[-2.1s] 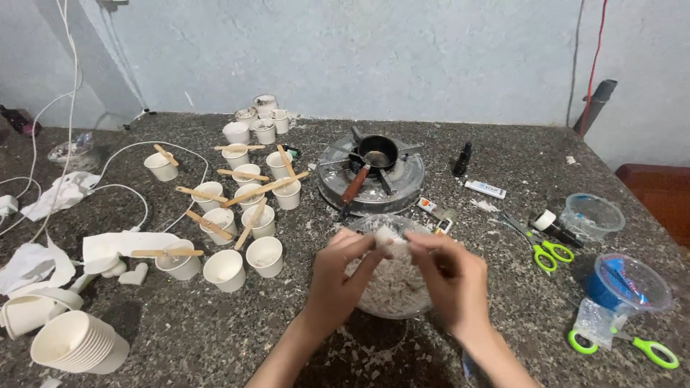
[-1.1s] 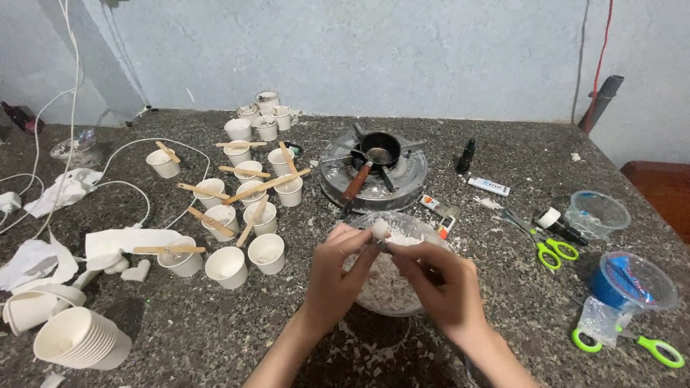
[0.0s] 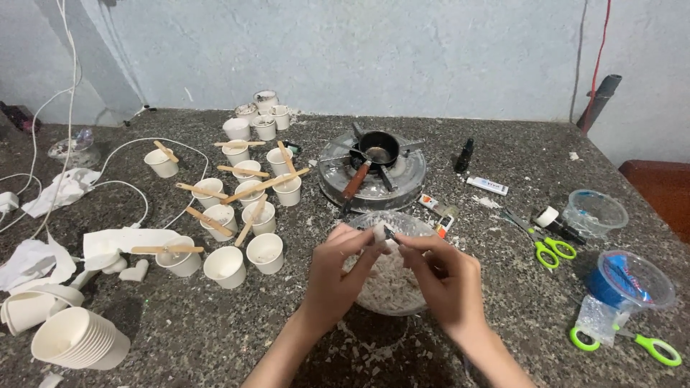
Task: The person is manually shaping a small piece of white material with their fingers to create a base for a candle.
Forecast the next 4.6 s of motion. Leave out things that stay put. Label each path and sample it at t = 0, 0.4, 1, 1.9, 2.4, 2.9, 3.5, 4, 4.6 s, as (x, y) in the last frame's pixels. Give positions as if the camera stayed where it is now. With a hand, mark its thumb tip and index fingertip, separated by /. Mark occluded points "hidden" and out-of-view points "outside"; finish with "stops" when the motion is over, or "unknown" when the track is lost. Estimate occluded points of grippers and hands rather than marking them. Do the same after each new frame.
small metal blade: (390, 234) (380, 244) (381, 244) (381, 244) (383, 243) (388, 237) (381, 244) (383, 242) (388, 235)
left hand: (384, 245)/(392, 245) (379, 241)/(385, 250) (380, 241)/(386, 243) (380, 243)/(387, 237) (380, 242)/(387, 228) (385, 247)/(391, 250) (378, 244)/(380, 222) (382, 245)/(389, 242) (384, 246)/(390, 246)
right hand: (405, 255)/(399, 240) (398, 263)/(392, 251) (397, 260)/(392, 247) (395, 263)/(389, 249) (400, 261)/(394, 246) (401, 257)/(394, 242) (400, 263)/(392, 250) (399, 260)/(391, 245) (402, 255)/(395, 238)

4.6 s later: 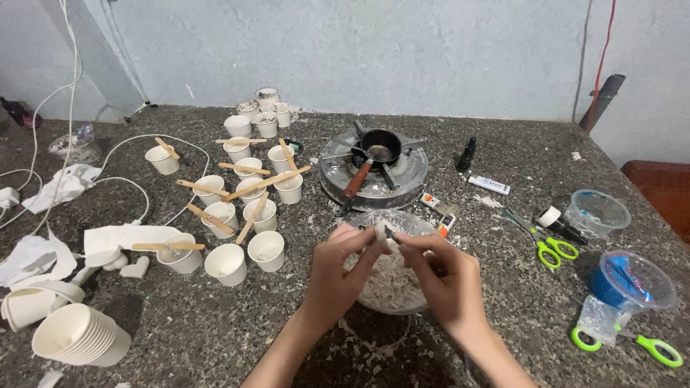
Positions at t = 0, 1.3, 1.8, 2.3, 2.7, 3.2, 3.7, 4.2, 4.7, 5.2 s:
small metal blade: (390, 234) (386, 240) (384, 243) (412, 230) (381, 245) (384, 241) (409, 228) (381, 244) (382, 237) (402, 231)
left hand: (386, 245)/(392, 245) (386, 244)/(394, 249) (382, 242)/(387, 229) (390, 249)/(396, 249) (383, 242)/(388, 249) (383, 242)/(392, 242) (385, 246)/(394, 244) (382, 244)/(387, 234) (386, 244)/(391, 250) (383, 243)/(392, 245)
right hand: (404, 254)/(397, 237) (404, 258)/(396, 248) (399, 264)/(394, 252) (420, 246)/(413, 227) (398, 265)/(390, 251) (399, 257)/(392, 244) (417, 247)/(412, 228) (397, 263)/(389, 249) (399, 256)/(391, 242) (412, 249)/(401, 235)

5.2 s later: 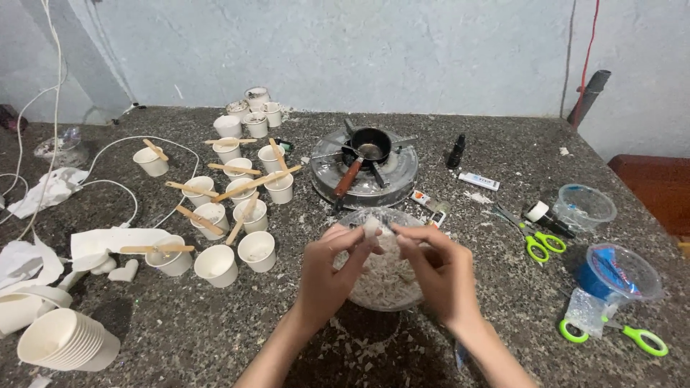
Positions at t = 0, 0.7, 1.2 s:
small metal blade: (392, 228) (373, 237) (372, 240)
right hand: (402, 247)/(392, 233) (389, 254)/(380, 238) (391, 257)/(381, 246)

